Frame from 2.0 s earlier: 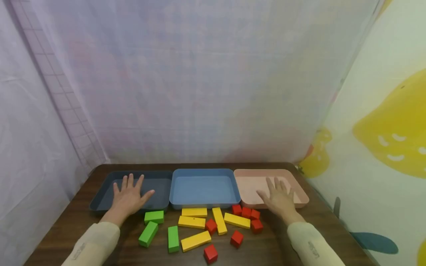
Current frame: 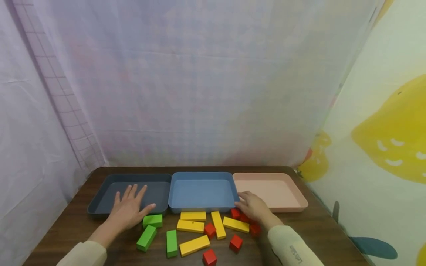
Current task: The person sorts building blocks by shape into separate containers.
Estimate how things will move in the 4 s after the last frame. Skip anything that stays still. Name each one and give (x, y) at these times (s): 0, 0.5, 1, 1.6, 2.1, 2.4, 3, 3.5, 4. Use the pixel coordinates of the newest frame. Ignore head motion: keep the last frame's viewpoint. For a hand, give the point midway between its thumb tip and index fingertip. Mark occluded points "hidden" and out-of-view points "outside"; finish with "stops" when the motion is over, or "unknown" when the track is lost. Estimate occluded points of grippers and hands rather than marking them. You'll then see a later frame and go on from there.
green rectangular block: (146, 238) (146, 238) (146, 238) (147, 237) (147, 237) (146, 237) (145, 231) (141, 207) (138, 198)

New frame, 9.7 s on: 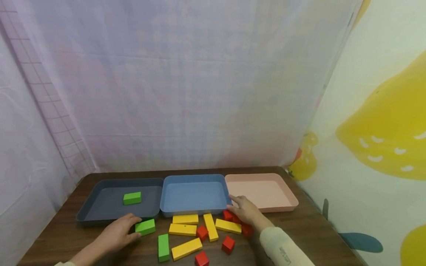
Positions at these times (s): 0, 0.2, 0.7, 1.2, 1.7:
green rectangular block: (145, 228) (145, 228) (145, 228) (138, 210) (124, 195)
left hand: (151, 227) (151, 228) (152, 227) (144, 208) (131, 194)

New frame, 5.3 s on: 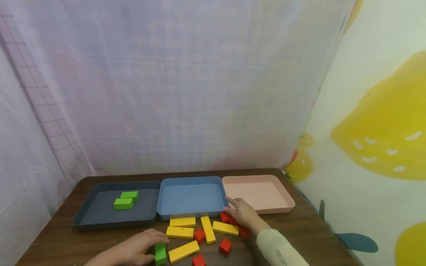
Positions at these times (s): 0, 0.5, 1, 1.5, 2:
green rectangular block: (160, 253) (153, 253) (148, 248) (142, 233) (121, 211)
left hand: (171, 246) (161, 246) (155, 242) (150, 230) (129, 209)

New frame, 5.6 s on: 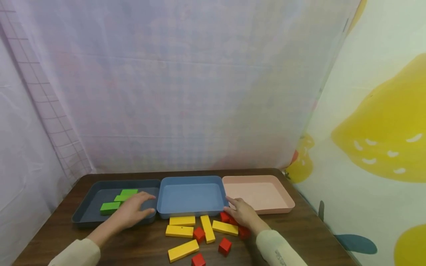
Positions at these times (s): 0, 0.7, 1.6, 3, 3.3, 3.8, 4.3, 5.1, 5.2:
long flat yellow block: (180, 231) (180, 231) (179, 232) (176, 228) (175, 222) (175, 208) (175, 194) (178, 195) (180, 195)
left hand: (164, 203) (180, 220) (181, 230) (178, 226) (177, 220) (177, 206) (177, 195) (181, 194) (182, 192)

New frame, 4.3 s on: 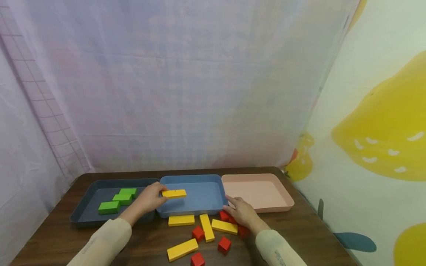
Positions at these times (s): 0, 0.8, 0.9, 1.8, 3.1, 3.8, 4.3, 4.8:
left hand: (176, 194) (180, 193) (181, 192) (182, 197) (186, 240) stops

